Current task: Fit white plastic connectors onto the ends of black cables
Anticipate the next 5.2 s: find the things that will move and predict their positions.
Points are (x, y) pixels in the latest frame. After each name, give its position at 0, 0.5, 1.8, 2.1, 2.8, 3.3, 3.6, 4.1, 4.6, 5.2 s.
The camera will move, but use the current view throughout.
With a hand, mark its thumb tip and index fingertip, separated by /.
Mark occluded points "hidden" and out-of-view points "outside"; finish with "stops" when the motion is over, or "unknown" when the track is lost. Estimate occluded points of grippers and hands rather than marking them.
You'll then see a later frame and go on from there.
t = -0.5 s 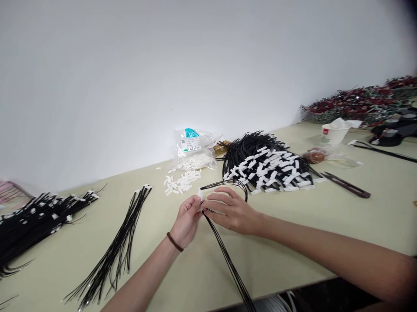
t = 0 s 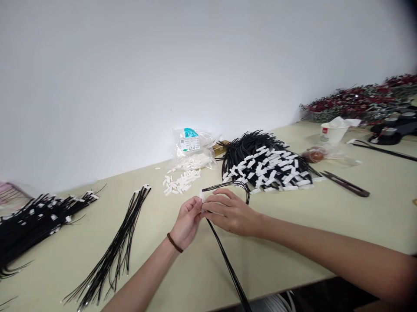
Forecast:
right hand: (210, 215)/(206, 218) (210, 215)/(208, 218) (217, 199)/(220, 203) (216, 200)/(220, 205) (218, 198)/(220, 204) (219, 200)/(218, 204) (216, 204)/(222, 208) (215, 205)/(212, 204) (211, 219)/(207, 220) (211, 218)/(209, 220)

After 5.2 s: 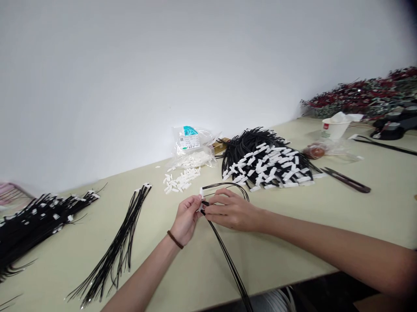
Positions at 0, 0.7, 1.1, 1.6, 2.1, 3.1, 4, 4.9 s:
left hand: (203, 196)/(205, 202) (199, 194)/(201, 199) (202, 196)/(203, 201) (204, 197)/(204, 202) (205, 198)/(207, 203) (200, 195)/(202, 199) (199, 194)/(201, 198) (196, 193)/(198, 197)
right hand: (211, 216)/(208, 218) (254, 141)/(253, 141) (215, 196)/(217, 201) (216, 197)/(218, 203) (216, 198)/(220, 206) (212, 213)/(206, 214) (210, 210)/(207, 212) (214, 203)/(207, 204)

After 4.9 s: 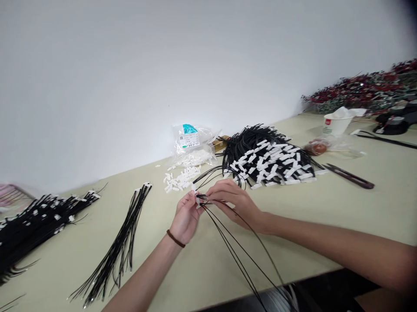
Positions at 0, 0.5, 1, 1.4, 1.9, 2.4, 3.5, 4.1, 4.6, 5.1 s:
black cable bundle with white connectors: (207, 205) (207, 207) (210, 210) (210, 211) (214, 208) (215, 206) (215, 210) (216, 212) stops
left hand: (197, 192)/(199, 196) (197, 192)/(199, 196) (201, 194)/(205, 198) (205, 196)/(208, 200) (202, 194)/(205, 199) (201, 194)/(204, 200) (204, 196)/(206, 201) (206, 197)/(207, 204) (209, 199)/(210, 206) (208, 198)/(209, 206)
right hand: (214, 202)/(208, 202) (213, 214)/(214, 220) (210, 212)/(205, 213) (211, 213)/(214, 216) (217, 189)/(212, 194) (258, 136)/(252, 132) (216, 195)/(218, 199) (217, 197)/(218, 201) stops

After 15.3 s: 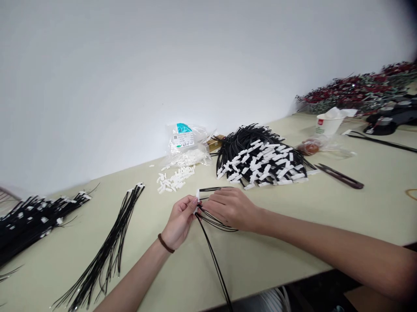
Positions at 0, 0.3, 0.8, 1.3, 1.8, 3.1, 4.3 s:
black cable bundle with white connectors: (209, 215) (209, 215) (209, 215) (209, 215) (207, 214) (206, 206) (207, 212)
left hand: (199, 200)/(200, 206) (199, 199)/(199, 206) (199, 199)/(199, 206) (199, 199)/(199, 206) (197, 198)/(197, 204) (189, 194)/(193, 199) (196, 199)/(198, 204)
right hand: (206, 207)/(212, 211) (206, 206)/(213, 211) (207, 206)/(213, 211) (207, 206)/(213, 212) (209, 205)/(211, 209) (231, 164)/(231, 168) (208, 200)/(211, 204)

